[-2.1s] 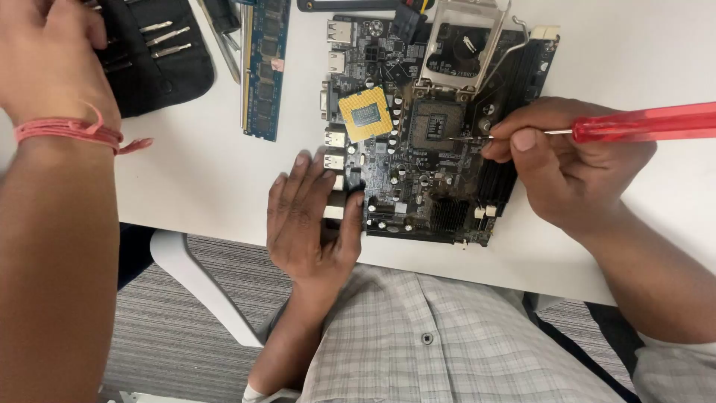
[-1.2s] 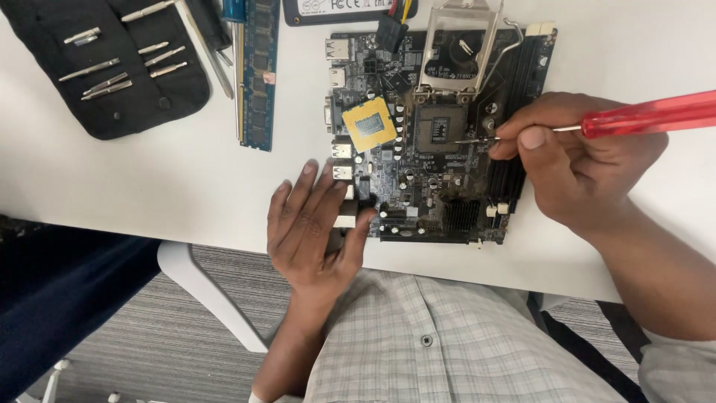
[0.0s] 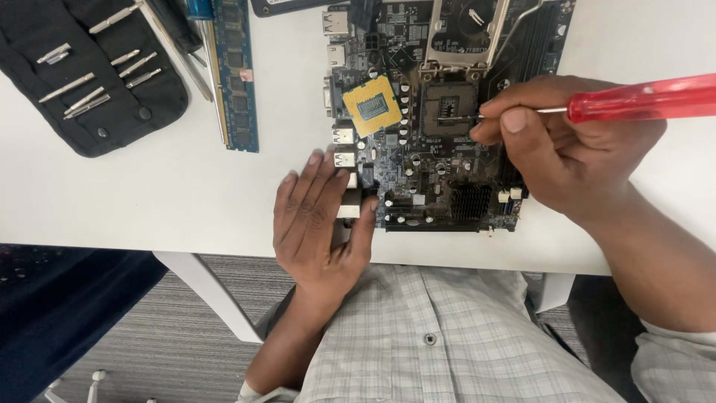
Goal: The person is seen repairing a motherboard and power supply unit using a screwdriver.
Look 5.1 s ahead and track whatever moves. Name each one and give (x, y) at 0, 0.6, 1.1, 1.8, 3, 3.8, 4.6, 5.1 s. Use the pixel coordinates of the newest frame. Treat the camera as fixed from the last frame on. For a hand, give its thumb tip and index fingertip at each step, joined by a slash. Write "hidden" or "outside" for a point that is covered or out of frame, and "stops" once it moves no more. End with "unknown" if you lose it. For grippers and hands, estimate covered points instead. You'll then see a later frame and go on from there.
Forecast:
red-handled screwdriver: (586, 107) (581, 111) (591, 105) (586, 116) (580, 116) (674, 72) (614, 51) (590, 52)
square CPU chip: (373, 106) (373, 106) (373, 106) (373, 106) (373, 106) (373, 106) (373, 106) (362, 126)
left hand: (370, 199)/(344, 174) (369, 197)/(345, 174) (369, 197)/(345, 175) (369, 196)/(345, 173) (368, 197)/(345, 172) (369, 197)/(344, 174) (375, 160)/(346, 84) (369, 153)/(347, 102)
right hand: (510, 106)/(499, 105) (510, 110)/(499, 109) (522, 101)/(508, 103) (512, 111)/(501, 112) (508, 110)/(497, 110) (614, 67)/(577, 70) (597, 83)/(630, 127) (573, 83)/(620, 106)

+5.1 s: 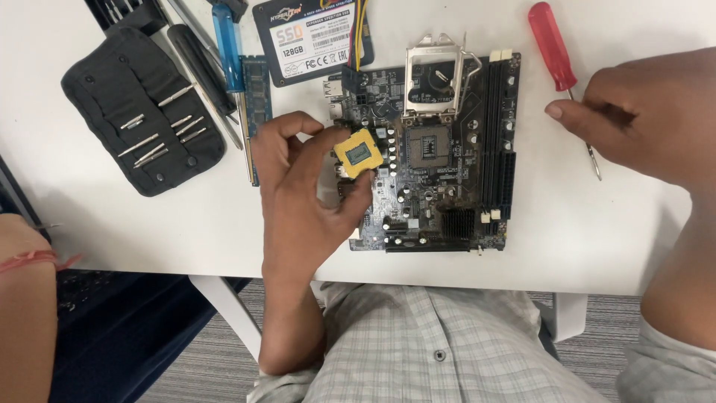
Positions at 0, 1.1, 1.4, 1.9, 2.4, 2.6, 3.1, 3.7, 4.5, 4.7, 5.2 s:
square CPU chip: (358, 153) (423, 215) (426, 210) (422, 209) (423, 202) (413, 204) (411, 207) (436, 164) (441, 162) (442, 160) (447, 158)
left hand: (367, 177)/(345, 135) (400, 225)/(447, 199) (399, 219)/(444, 200) (396, 216)/(454, 212) (416, 224)/(430, 201) (402, 213)/(417, 188) (401, 214)/(400, 170) (331, 150)/(325, 118) (358, 137)/(360, 113) (358, 140)/(369, 110) (357, 149)/(370, 125)
right hand: (551, 112)/(597, 131) (419, 242)/(419, 179) (425, 230)/(424, 176) (449, 229)/(434, 183) (427, 240)/(443, 205) (425, 235)/(438, 183) (429, 229)/(426, 180) (437, 181)/(468, 145) (443, 181)/(475, 139) stops

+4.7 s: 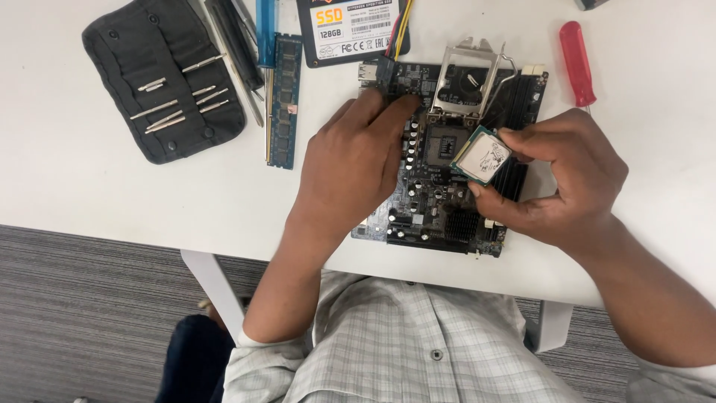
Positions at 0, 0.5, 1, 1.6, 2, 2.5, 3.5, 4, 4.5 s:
square CPU chip: (482, 157) (487, 157) (488, 158) (486, 158) (486, 157) (485, 158) (533, 119) (535, 112) (535, 110)
left hand: (394, 129)/(411, 100) (391, 138)/(410, 115) (397, 139)/(412, 117) (400, 119)/(416, 86) (402, 114)/(405, 112) (411, 130)/(415, 119) (346, 90)/(341, 82) (386, 118)/(384, 112) (380, 122)/(379, 116)
right hand: (471, 179)/(512, 141) (475, 177)/(514, 140) (474, 182)/(516, 142) (474, 181)/(513, 141) (475, 180)/(514, 140) (474, 182)/(514, 142) (513, 154)/(562, 117) (518, 147)/(568, 111) (519, 145)/(566, 110)

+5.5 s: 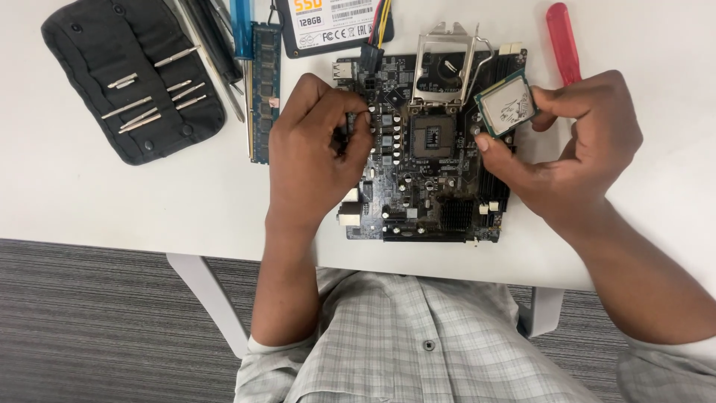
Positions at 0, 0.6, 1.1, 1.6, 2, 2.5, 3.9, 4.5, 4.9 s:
square CPU chip: (507, 104) (595, 52) (665, 19) (520, 121) (481, 146) (468, 150) (467, 153) stops
left hand: (359, 118)/(361, 110) (383, 124)/(376, 91) (373, 122)/(367, 84) (431, 167)/(407, 110) (449, 216)/(442, 135) (449, 199)/(439, 129) (450, 198)/(445, 129) (449, 203)/(447, 132) (450, 206)/(448, 131)
right hand: (485, 142)/(541, 102) (558, 96)/(613, 71) (634, 62)/(657, 55) (490, 156)/(555, 114) (455, 175)/(520, 134) (446, 185)/(507, 146) (445, 188)/(503, 155) (446, 183)/(504, 155) (446, 182)/(503, 156)

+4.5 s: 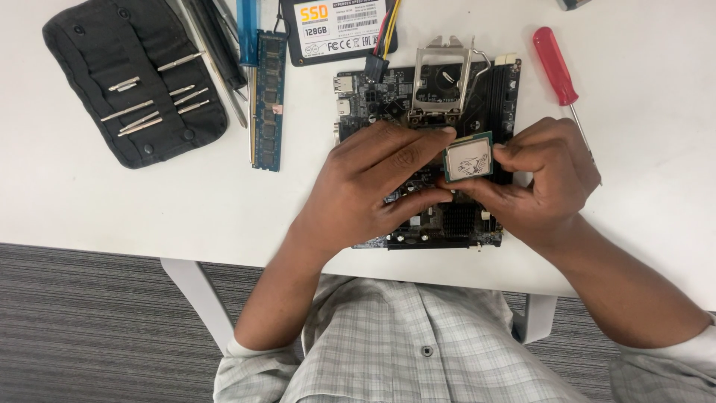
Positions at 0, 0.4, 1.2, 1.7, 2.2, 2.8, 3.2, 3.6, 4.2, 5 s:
square CPU chip: (469, 157) (469, 159) (464, 159) (462, 160) (461, 161) (458, 162) (455, 165) (456, 167) (452, 171) (452, 174)
left hand: (451, 205)/(450, 135) (452, 208)/(451, 134) (450, 202)/(451, 130) (448, 202)/(450, 129) (446, 199)/(446, 132) (446, 198)/(441, 132) (446, 199)/(434, 145) (442, 183)/(424, 162) (442, 178)/(425, 170) (429, 180)/(428, 172)
right hand: (446, 185)/(504, 157) (446, 184)/(503, 159) (450, 183)/(499, 161) (446, 187)/(499, 163) (446, 187)/(497, 165) (448, 166)/(497, 137) (458, 194)/(463, 155) (460, 171)/(469, 155) (466, 163)/(467, 151) (473, 156)/(468, 150)

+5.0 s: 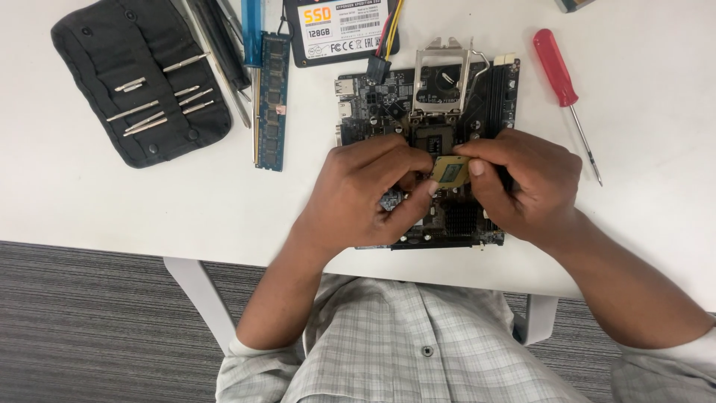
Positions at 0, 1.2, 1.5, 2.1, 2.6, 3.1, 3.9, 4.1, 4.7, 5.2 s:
square CPU chip: (450, 171) (451, 146) (429, 149) stops
left hand: (427, 178)/(426, 170) (392, 131)/(379, 101) (386, 128)/(370, 96) (387, 129)/(366, 91) (389, 126)/(371, 90) (391, 127)/(373, 93) (430, 182)/(431, 161) (434, 184)/(435, 163) (430, 176)/(432, 162) (429, 175)/(435, 155)
right hand: (471, 154)/(466, 148) (444, 175)/(467, 131) (431, 178)/(440, 138) (432, 174)/(443, 134) (434, 174)/(443, 135) (432, 176)/(444, 133) (504, 142)/(478, 135) (502, 145)/(476, 138) (496, 146)/(471, 138) (470, 151)/(461, 139)

